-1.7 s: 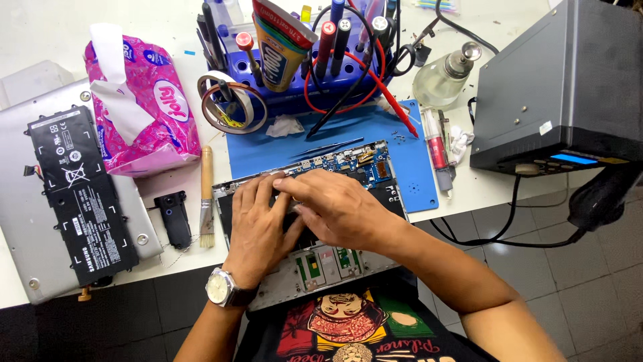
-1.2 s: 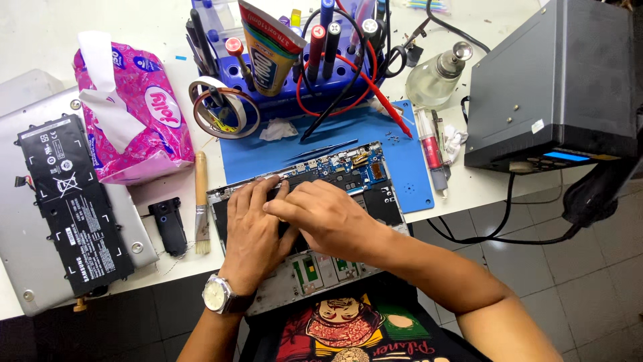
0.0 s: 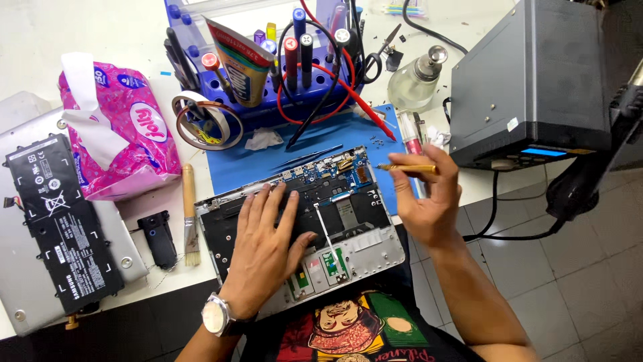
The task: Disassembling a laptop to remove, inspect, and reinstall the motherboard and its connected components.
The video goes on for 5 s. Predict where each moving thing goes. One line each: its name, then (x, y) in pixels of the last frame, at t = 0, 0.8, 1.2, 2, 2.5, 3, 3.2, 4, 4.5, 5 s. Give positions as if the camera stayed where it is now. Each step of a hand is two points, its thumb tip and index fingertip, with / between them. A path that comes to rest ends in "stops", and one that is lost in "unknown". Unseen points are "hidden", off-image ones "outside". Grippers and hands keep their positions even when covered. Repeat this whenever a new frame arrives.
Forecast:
gold precision screwdriver: (409, 168) (399, 150) (368, 182) (358, 188) (354, 190) (348, 192) (348, 190) (361, 182) (341, 164) (330, 166)
left hand: (312, 233)/(295, 193) (327, 240)/(317, 204) (318, 218)/(308, 202) (307, 214)/(310, 210) (304, 216)/(309, 212) (299, 219)/(303, 217) (296, 218)/(301, 217) (311, 214)/(310, 209) (310, 220)/(306, 201) (317, 226)/(307, 197)
right hand: (393, 173)/(423, 146) (388, 153)/(407, 131) (365, 185)/(393, 148) (350, 194)/(372, 155) (345, 196)/(369, 155) (343, 195)/(365, 152) (343, 195)/(364, 150) (351, 191)/(376, 143) (331, 170)/(341, 134) (323, 172)/(328, 137)

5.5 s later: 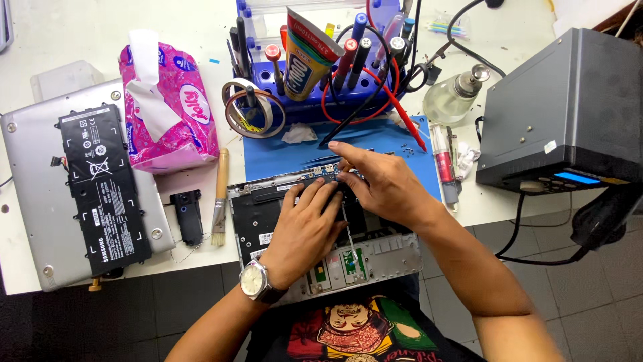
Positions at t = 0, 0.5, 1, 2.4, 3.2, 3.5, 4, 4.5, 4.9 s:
gold precision screwdriver: hidden hidden hidden hidden hidden hidden (423, 171) (414, 183) (415, 182)
left hand: (345, 224)/(341, 194) (344, 225)/(341, 196) (345, 225)/(342, 195) (348, 225)/(341, 195) (348, 225)/(342, 194) (347, 229)/(343, 197) (350, 227)/(343, 195) (358, 222)/(346, 194) (353, 191)/(349, 172)
right hand: (342, 173)/(332, 142) (349, 162)/(331, 139) (346, 173)/(332, 153) (341, 173)/(329, 152) (338, 174)/(329, 156) (338, 173)/(323, 152) (421, 189)/(421, 149) (413, 198)/(415, 182) (418, 194)/(417, 178)

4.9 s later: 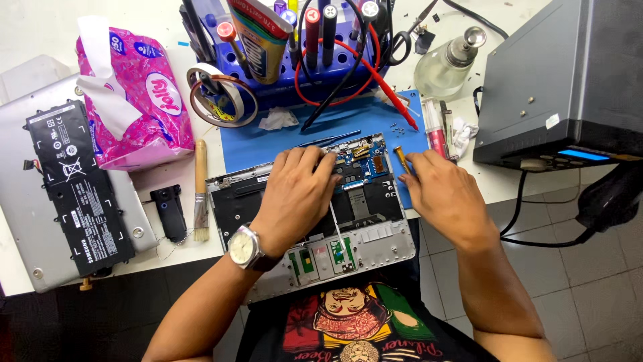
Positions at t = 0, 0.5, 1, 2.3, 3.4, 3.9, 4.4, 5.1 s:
gold precision screwdriver: (405, 164) hidden hidden (414, 188) hidden hidden hidden hidden
left hand: (337, 178)/(331, 158) (340, 148)/(331, 152) (338, 153)/(332, 156) (344, 159)/(336, 160) (315, 183)/(311, 167) (319, 184)/(315, 166) (327, 185)/(325, 162) (328, 187)/(325, 163)
right hand: (408, 177)/(407, 160) (382, 162)/(382, 150) (350, 154)/(349, 149) (345, 143)/(343, 140) (340, 156)/(336, 162) (337, 156)/(335, 163) (340, 155)/(338, 163) (341, 158)/(325, 139)

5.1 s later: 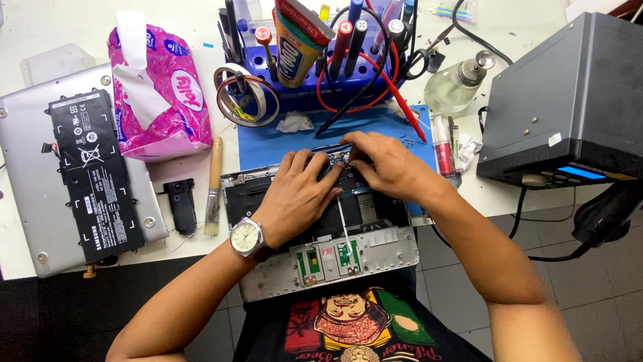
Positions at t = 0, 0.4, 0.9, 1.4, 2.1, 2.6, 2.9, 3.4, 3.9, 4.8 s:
left hand: (341, 189)/(339, 167) (335, 183)/(336, 167) (335, 189)/(333, 169) (336, 184)/(336, 171) (338, 185)/(344, 166) (344, 184)/(342, 166) (333, 181)/(341, 167) (339, 176)/(350, 161) (349, 161)/(340, 162) (351, 161)/(341, 161)
right hand: (354, 162)/(340, 144) (354, 164)/(337, 145) (353, 165)/(337, 142) (354, 163)/(333, 144) (362, 163)/(361, 162) (362, 164)/(360, 163) (362, 164)/(357, 161) (362, 166)/(363, 164) stops

